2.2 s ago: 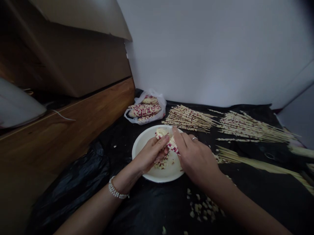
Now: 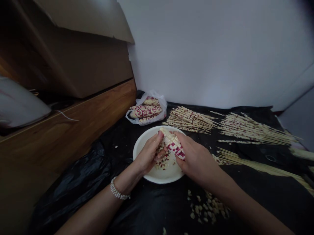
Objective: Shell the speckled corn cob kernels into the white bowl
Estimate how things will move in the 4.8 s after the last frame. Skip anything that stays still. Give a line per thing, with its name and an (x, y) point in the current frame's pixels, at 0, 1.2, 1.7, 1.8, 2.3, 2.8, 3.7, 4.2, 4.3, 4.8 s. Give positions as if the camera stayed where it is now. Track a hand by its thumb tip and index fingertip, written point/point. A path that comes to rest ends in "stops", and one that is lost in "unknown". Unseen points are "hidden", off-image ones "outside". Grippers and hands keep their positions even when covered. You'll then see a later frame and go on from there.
purple and white speckled corn cob: (173, 143) (171, 143) (175, 141) (175, 141) (172, 144) (183, 136) (175, 128) (186, 132) (186, 131) (177, 125)
left hand: (164, 130)/(167, 142) (168, 134)/(164, 148) (168, 146)/(166, 143) (171, 141)/(169, 144) (170, 137)/(170, 141) (162, 134)/(168, 131) (161, 133)/(158, 131) (176, 138)/(183, 140) (177, 139)/(182, 139) (171, 139)/(177, 134)
right hand: (180, 155)/(173, 134) (183, 152)/(174, 133) (182, 153)/(175, 132) (181, 154)/(174, 132) (177, 157)/(170, 134) (184, 148)/(182, 123) (186, 132)/(194, 109) (186, 126)/(181, 127) (186, 125)/(183, 128) (171, 117)/(175, 123)

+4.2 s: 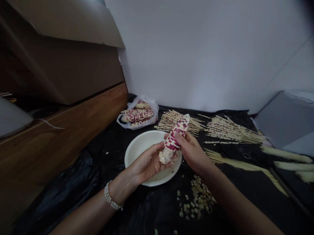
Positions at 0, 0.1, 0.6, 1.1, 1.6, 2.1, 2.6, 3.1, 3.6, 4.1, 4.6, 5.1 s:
purple and white speckled corn cob: (175, 138) (175, 138) (167, 132) (169, 132) (169, 133) (169, 132) (169, 132) (170, 132) (167, 133) stops
left hand: (166, 144)/(172, 146) (167, 145)/(171, 145) (161, 145)/(167, 140) (166, 140)/(170, 136) (163, 142)/(169, 139) (165, 140)/(168, 141) (163, 148)/(168, 140) (166, 142)/(169, 138) (160, 146)/(163, 144) (162, 137)/(166, 138) (162, 144)/(164, 141) (157, 143)/(161, 142)
right hand: (174, 133)/(170, 134) (174, 132)/(173, 134) (161, 126)/(165, 130) (164, 126)/(166, 131) (163, 126)/(167, 130) (164, 128)/(168, 129) (161, 131)/(167, 130) (162, 130)/(168, 128) (157, 136)/(165, 132) (164, 127)/(169, 129) (160, 134)/(167, 130) (160, 131)/(166, 131)

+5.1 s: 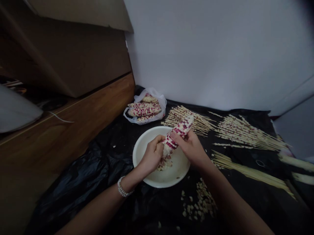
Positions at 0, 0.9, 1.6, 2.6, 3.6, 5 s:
left hand: (165, 144)/(169, 143) (167, 141)/(172, 146) (168, 148)/(173, 146) (167, 152)/(174, 144) (172, 143)/(175, 149) (173, 147)/(175, 147)

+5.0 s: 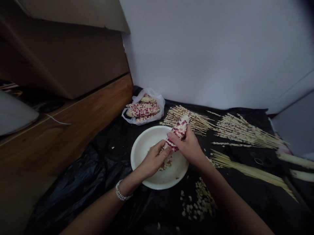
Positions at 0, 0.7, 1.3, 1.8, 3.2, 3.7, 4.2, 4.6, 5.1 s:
left hand: (171, 148)/(174, 147) (165, 147)/(172, 145) (167, 151)/(173, 147) (169, 153)/(176, 147) (168, 146)/(173, 145) (164, 155)/(172, 145) (167, 142)/(172, 144) (165, 145)/(170, 145) (165, 141)/(170, 145)

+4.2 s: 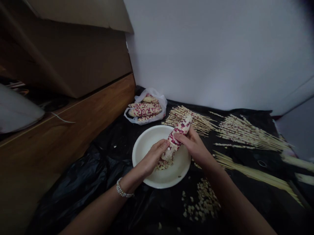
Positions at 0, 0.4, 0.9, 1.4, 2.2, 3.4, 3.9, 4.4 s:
left hand: (169, 142)/(174, 144) (167, 145)/(172, 145) (167, 140)/(172, 145) (167, 147)/(172, 146) (167, 147)/(173, 144) (172, 143)/(178, 143) (168, 150)/(174, 149) (170, 148)/(177, 145)
right hand: (174, 134)/(176, 128) (169, 138)/(175, 130) (174, 134)/(178, 129) (169, 140)/(174, 129) (169, 138)/(175, 130) (170, 136)/(176, 127) (169, 140)/(171, 131) (170, 138)/(176, 134)

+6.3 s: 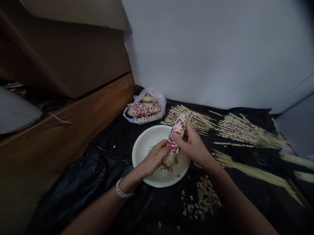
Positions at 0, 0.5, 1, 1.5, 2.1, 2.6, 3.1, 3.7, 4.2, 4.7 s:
left hand: (171, 145)/(176, 144) (170, 149)/(176, 146) (171, 150)/(174, 151) (173, 146)/(175, 151) (165, 147)/(170, 151) (168, 149)/(174, 149) (169, 151)/(176, 144) (173, 147)/(175, 147) (169, 147)/(172, 154) (167, 142)/(173, 148)

